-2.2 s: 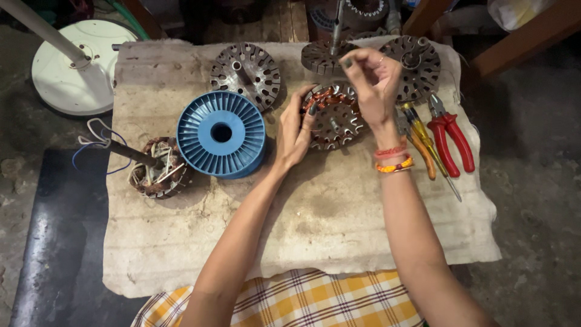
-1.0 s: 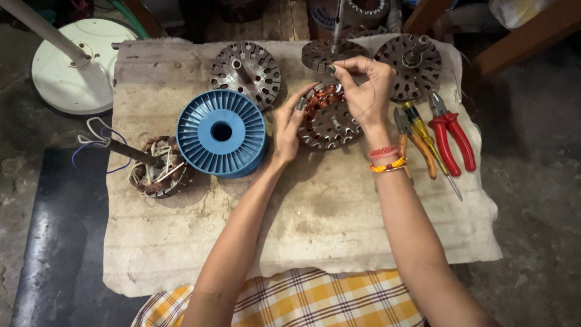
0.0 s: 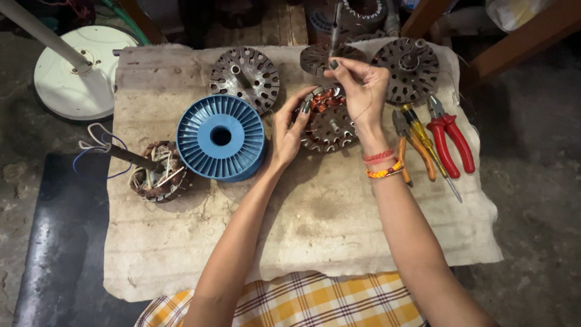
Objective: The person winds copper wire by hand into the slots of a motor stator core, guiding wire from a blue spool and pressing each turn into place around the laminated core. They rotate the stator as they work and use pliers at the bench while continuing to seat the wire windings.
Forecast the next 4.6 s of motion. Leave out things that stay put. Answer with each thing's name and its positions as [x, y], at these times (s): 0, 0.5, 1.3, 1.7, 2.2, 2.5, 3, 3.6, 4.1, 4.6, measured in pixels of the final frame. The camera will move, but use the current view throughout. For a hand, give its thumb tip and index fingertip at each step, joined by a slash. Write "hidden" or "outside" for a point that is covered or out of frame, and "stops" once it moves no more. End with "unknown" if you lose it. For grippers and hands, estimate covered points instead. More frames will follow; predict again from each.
thin copper wire strand: [330, 64] [317, 71] [308, 84] [315, 79] [312, 85] [307, 87] [319, 77] [360, 64] [357, 104] [344, 94]
left hand: [309, 111]/[314, 89] [307, 115]/[313, 90] [307, 115]/[311, 85] [310, 112]/[310, 81] [312, 114]/[308, 80] [310, 114]/[300, 81] [314, 111]/[312, 89] [314, 114]/[313, 87] [334, 160]/[294, 77] [320, 118]/[313, 84]
right hand: [335, 64]/[334, 56] [320, 77]/[314, 64] [314, 83]/[312, 55] [322, 83]/[318, 71] [317, 89]/[315, 79] [313, 88]/[311, 81] [323, 77]/[318, 80] [365, 62]/[360, 66] [360, 107]/[364, 107] [350, 97]/[346, 82]

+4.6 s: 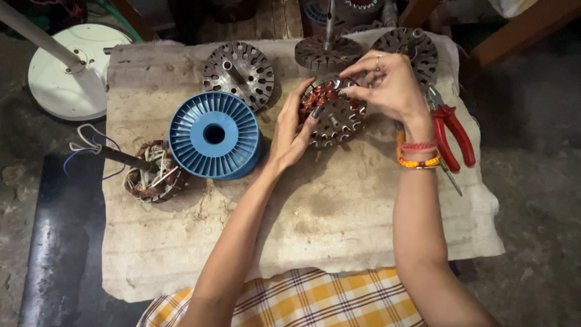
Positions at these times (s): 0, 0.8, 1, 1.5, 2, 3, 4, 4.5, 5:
thin copper wire strand: [341, 87] [330, 60] [323, 61] [346, 54] [350, 89] [345, 91] [325, 66] [335, 61] [365, 77]
left hand: [318, 113]/[310, 78] [312, 119]/[313, 78] [308, 113]/[312, 76] [309, 113]/[307, 71] [317, 111]/[316, 80] [317, 110]/[316, 80] [314, 114]/[312, 75] [312, 117]/[304, 68] [314, 115]/[304, 69]
right hand: [348, 90]/[344, 75] [335, 63]/[332, 56] [329, 64]/[326, 58] [344, 51]/[340, 50] [355, 89]/[351, 90] [347, 92]/[350, 78] [332, 67]/[325, 58] [337, 63]/[332, 61] [367, 79]/[368, 98]

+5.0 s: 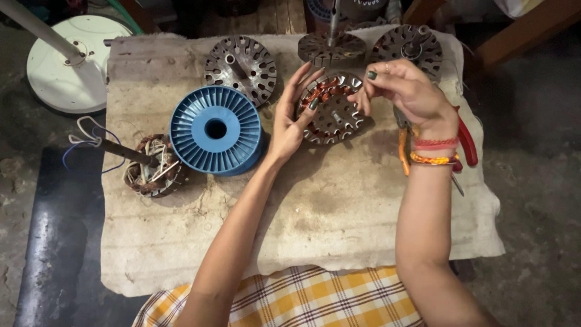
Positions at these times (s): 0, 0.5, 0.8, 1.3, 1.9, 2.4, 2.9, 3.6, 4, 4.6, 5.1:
thin copper wire strand: [368, 74] [387, 86] [390, 77] [386, 83] [345, 83] [346, 82] [340, 81] [335, 70] [322, 62] [328, 70] [316, 56]
left hand: [315, 112]/[307, 66] [314, 113]/[307, 66] [315, 113]/[308, 66] [316, 112]/[308, 66] [317, 110]/[310, 68] [317, 109]/[317, 74] [318, 109]/[317, 75] [315, 110]/[316, 75] [314, 112]/[315, 76] [314, 107]/[316, 78] [314, 109]/[310, 73]
right hand: [370, 77]/[370, 95] [396, 84]/[391, 98] [397, 76]/[394, 89] [392, 82]/[386, 79] [352, 85]/[349, 74] [354, 76]/[352, 75] [347, 79]/[341, 73] [338, 69]/[332, 63] [329, 60]/[320, 51] [338, 70]/[328, 64] [324, 53]/[315, 46]

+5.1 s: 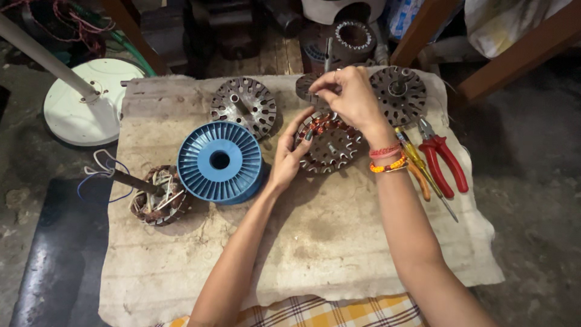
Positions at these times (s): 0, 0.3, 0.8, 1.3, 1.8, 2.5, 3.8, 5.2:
thin copper wire strand: [313, 93] [308, 91] [374, 102] [369, 111] [342, 108] [309, 96] [363, 103] [321, 94]
right hand: [320, 89]/[312, 83] [315, 88]/[308, 84] [386, 109]/[377, 99] [374, 119]/[370, 90] [346, 109]/[345, 104] [314, 95]/[312, 91] [372, 107]/[369, 105] [324, 95]/[323, 92]

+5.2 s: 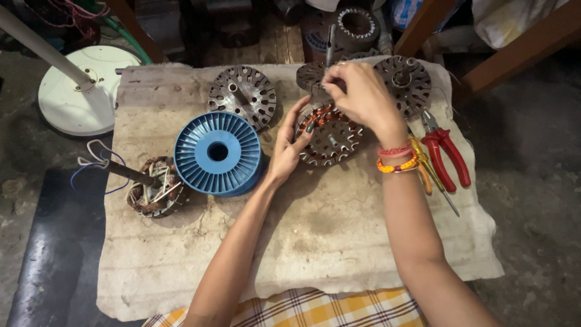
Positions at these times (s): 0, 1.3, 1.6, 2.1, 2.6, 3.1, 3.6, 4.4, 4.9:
thin copper wire strand: [322, 84] [386, 107] [382, 112] [337, 109] [337, 99] [308, 86] [318, 88] [377, 106] [384, 105]
right hand: [325, 86]/[324, 83] [394, 106]/[389, 108] [389, 110]/[384, 111] [341, 114]/[339, 91] [345, 97]/[338, 94] [314, 86]/[311, 81] [320, 88]/[318, 90] [382, 107]/[379, 104] [389, 110]/[378, 92]

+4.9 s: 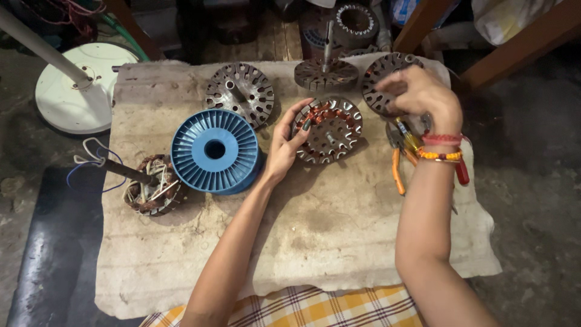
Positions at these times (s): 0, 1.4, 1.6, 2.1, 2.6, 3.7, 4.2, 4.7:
thin copper wire strand: [383, 102] [333, 98] [333, 98] [328, 96] [331, 92] [337, 104] [372, 107] [348, 97]
right hand: [388, 107]/[377, 89] [343, 96]/[336, 90] [343, 96]/[335, 91] [339, 95]/[332, 94] [342, 89]/[335, 88] [339, 107]/[337, 109] [372, 109]/[369, 105] [349, 104]/[346, 80]

